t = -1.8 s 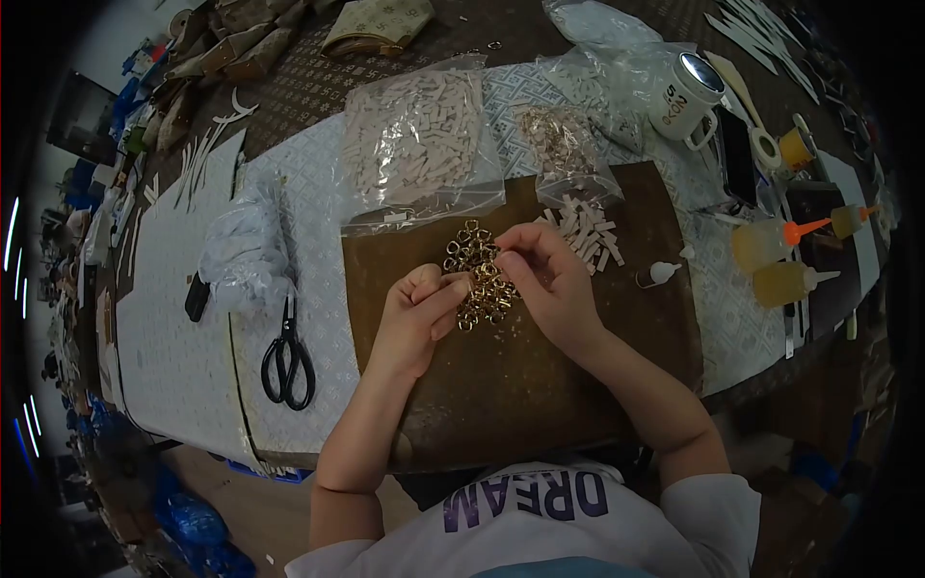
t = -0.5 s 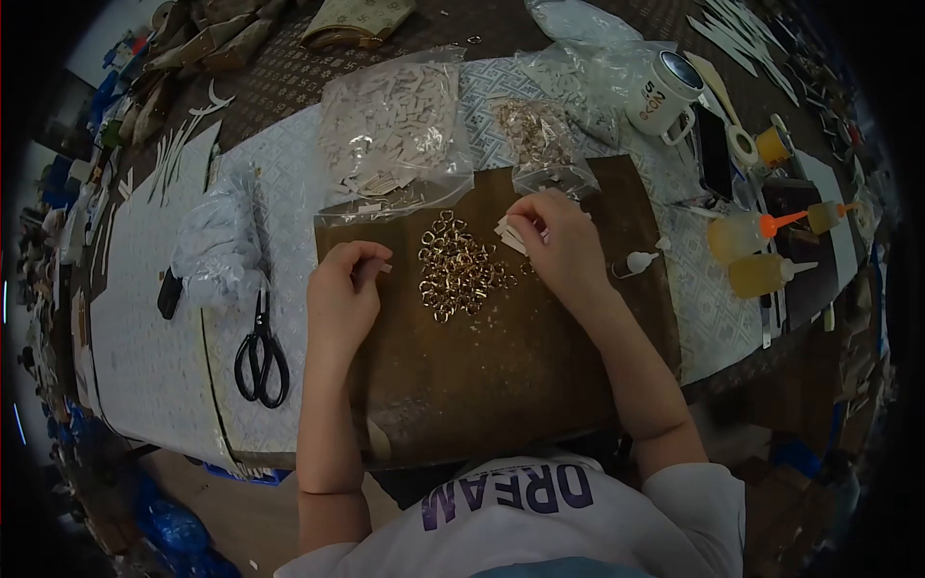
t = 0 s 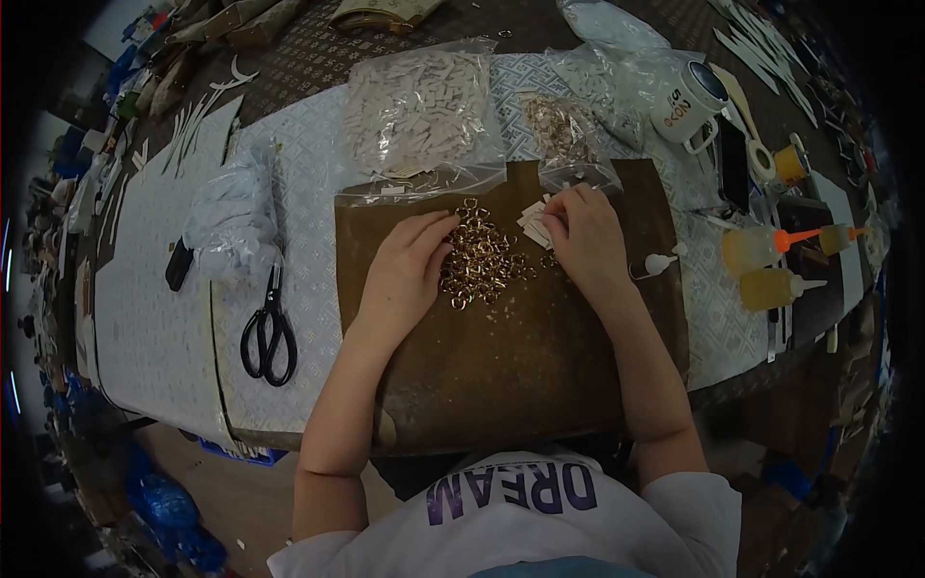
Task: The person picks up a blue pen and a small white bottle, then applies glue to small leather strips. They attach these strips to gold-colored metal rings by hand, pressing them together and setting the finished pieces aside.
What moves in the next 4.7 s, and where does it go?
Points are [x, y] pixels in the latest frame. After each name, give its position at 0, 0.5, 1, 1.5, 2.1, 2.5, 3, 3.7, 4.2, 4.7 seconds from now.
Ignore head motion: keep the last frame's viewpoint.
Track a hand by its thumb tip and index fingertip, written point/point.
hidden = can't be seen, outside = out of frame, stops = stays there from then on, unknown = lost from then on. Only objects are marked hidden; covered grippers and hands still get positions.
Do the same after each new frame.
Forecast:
small white glue bottle: [659, 263] [659, 263] [659, 263] [659, 263] [659, 263] [664, 268] [596, 287] [563, 315] [563, 311] [659, 240]
pale leather strip: hidden [491, 227] [477, 252] [477, 258] [480, 255] [492, 271] [514, 291] stops
gold metal ring clasp: hidden [461, 244] [472, 255] [476, 251] [481, 249] [489, 263] hidden hidden hidden hidden
left hand: [444, 243]/[453, 225] [451, 241]/[456, 229] [457, 253]/[469, 237] [466, 259]/[472, 242] [467, 263]/[471, 246] [476, 271]/[481, 253] [499, 289]/[505, 274] stops
right hand: [551, 216]/[558, 209] [511, 231]/[503, 221] [497, 253]/[487, 246] [491, 260]/[493, 251] [491, 264]/[496, 257] [642, 290]/[674, 275] [593, 313]/[603, 272] [558, 330]/[564, 298] [562, 328]/[568, 294] [654, 258]/[664, 226]

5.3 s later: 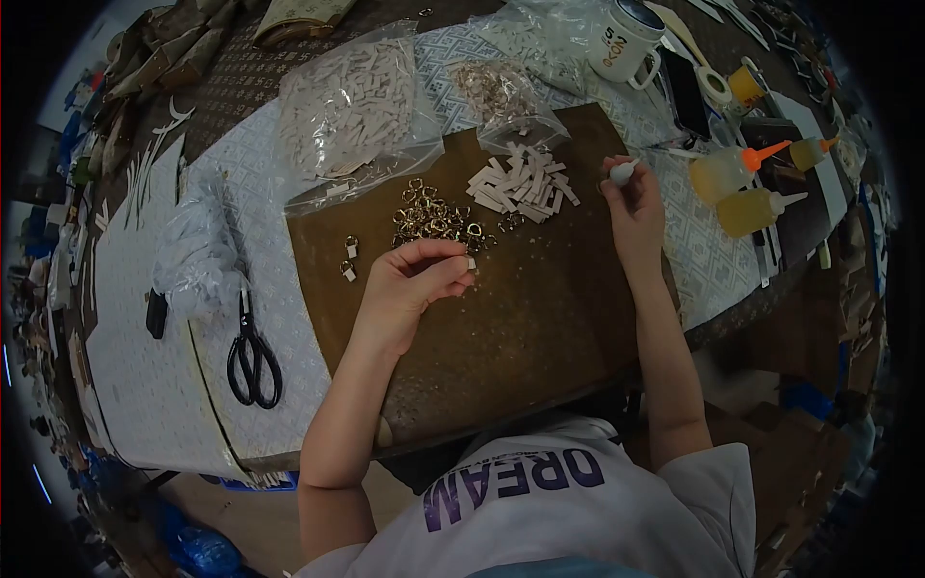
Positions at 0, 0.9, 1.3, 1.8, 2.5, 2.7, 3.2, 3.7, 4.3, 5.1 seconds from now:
pale leather strip: [471, 263] hidden hidden hidden hidden hidden hidden [392, 241] hidden hidden
pale leather strip: hidden hidden [475, 199] [464, 197] [445, 211] [441, 229] [438, 242] [429, 238] [429, 227] [438, 208]
left hand: [458, 262]/[460, 250] [408, 234]/[381, 254] [413, 233]/[383, 254] [421, 239]/[386, 261] [419, 240]/[391, 260] [418, 241]/[407, 238] [424, 250]/[431, 236] [379, 234]/[382, 227] [389, 228]/[381, 213] [393, 225]/[392, 209]
right hand: [608, 182]/[617, 162] [493, 201]/[501, 193] [489, 202]/[499, 196] [477, 199]/[483, 190] [465, 214]/[458, 213] [448, 237]/[446, 237] [447, 251]/[459, 253] [442, 242]/[436, 241] [446, 221]/[438, 216] [456, 202]/[450, 201]

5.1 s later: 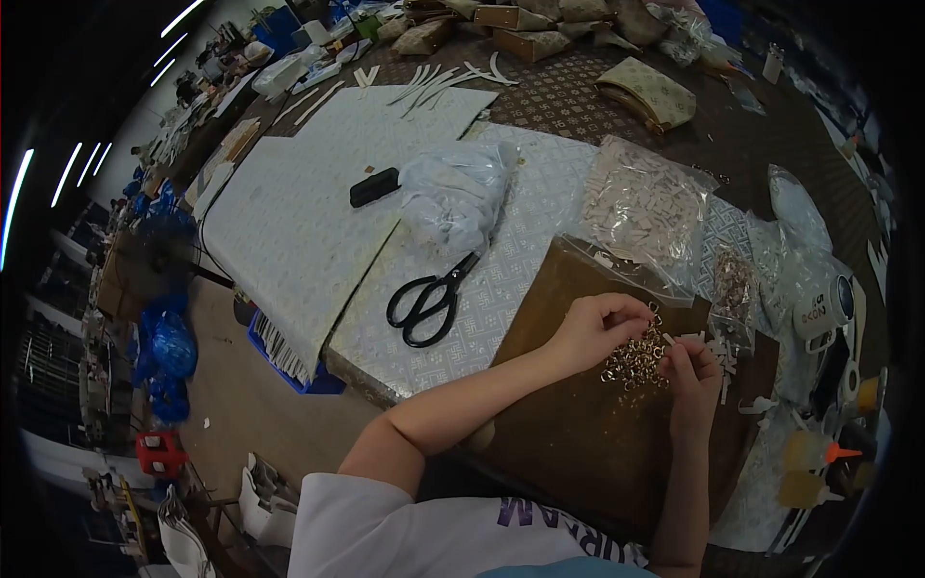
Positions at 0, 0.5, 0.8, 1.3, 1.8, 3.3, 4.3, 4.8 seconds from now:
small white glue bottle: [762, 405] [762, 405] [762, 405] [762, 405] [762, 405] [711, 429] [690, 421] [698, 422]
pale leather strip: [668, 340] [656, 347] [652, 351] [654, 353] [653, 355] hidden [657, 392] [659, 389]
gold metal ring clasp: [650, 321] [655, 344] [656, 354] [655, 349] [656, 350] hidden hidden hidden
left hand: [641, 327]/[646, 316] [645, 340]/[657, 334] [646, 346]/[657, 341] [648, 348]/[655, 339] [647, 352]/[653, 339] [651, 394]/[661, 385] [655, 385]/[660, 379] [654, 381]/[660, 376]
right hand: [681, 347]/[676, 342] [667, 354]/[663, 347] [667, 359]/[664, 352] [660, 361]/[663, 356] [661, 362]/[666, 356] [695, 428]/[713, 407] [684, 435]/[702, 411] [688, 433]/[711, 412]

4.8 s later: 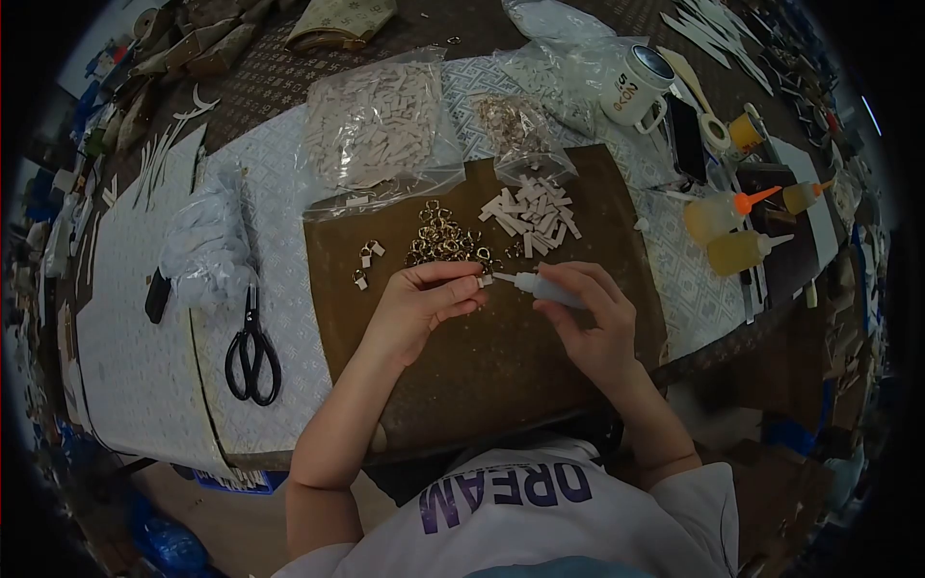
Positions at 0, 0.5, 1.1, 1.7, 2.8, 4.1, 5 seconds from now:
small white glue bottle: [543, 288] [634, 211] [618, 206] stops
pale leather strip: hidden hidden hidden [540, 249] [465, 229] hidden [451, 238]
left hand: [467, 279]/[475, 268] [477, 290]/[479, 277] [479, 292]/[477, 280] [459, 275]/[434, 279] [432, 253]/[405, 274] stops
right hand: [544, 303]/[549, 268] [639, 217]/[626, 194] [604, 214]/[618, 194] [536, 256]/[552, 247] [477, 226]/[474, 225] [482, 235]/[466, 237] [469, 237]/[453, 233]

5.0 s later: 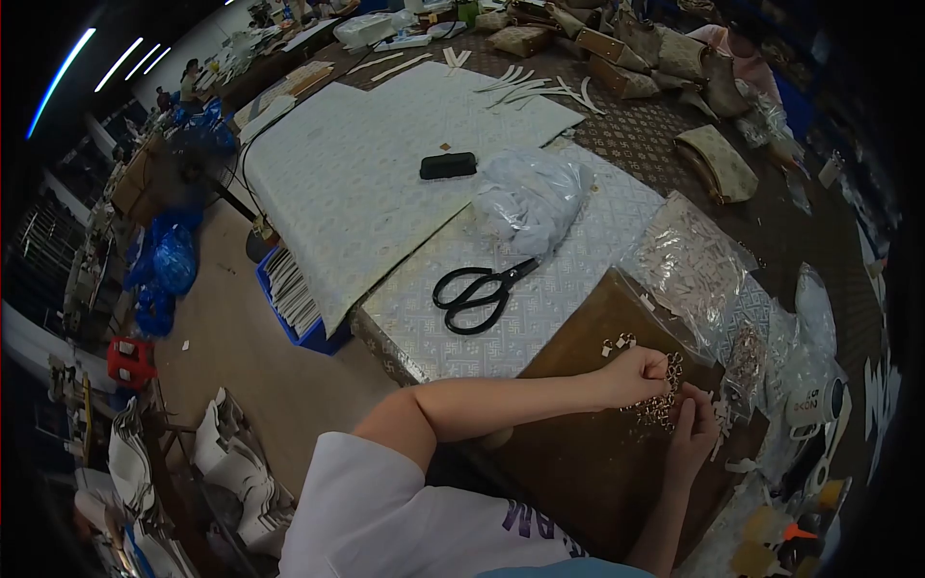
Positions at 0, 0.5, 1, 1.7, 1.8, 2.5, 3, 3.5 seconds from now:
pale leather strip: [682, 390] [685, 388] [676, 393] hidden hidden hidden [677, 394] [712, 390]
left hand: [667, 388]/[644, 379] [668, 385]/[644, 376] [670, 392]/[674, 385] [673, 393]/[675, 392] [672, 392]/[674, 388] [673, 398]/[676, 394] [669, 390]/[672, 385] [644, 350]/[646, 346]
right hand: [691, 401]/[685, 389] [692, 399]/[686, 389] [677, 402]/[677, 395] [671, 407]/[669, 413] [669, 404]/[667, 412] [671, 405]/[672, 416] [668, 404]/[664, 414] [713, 398]/[712, 390]

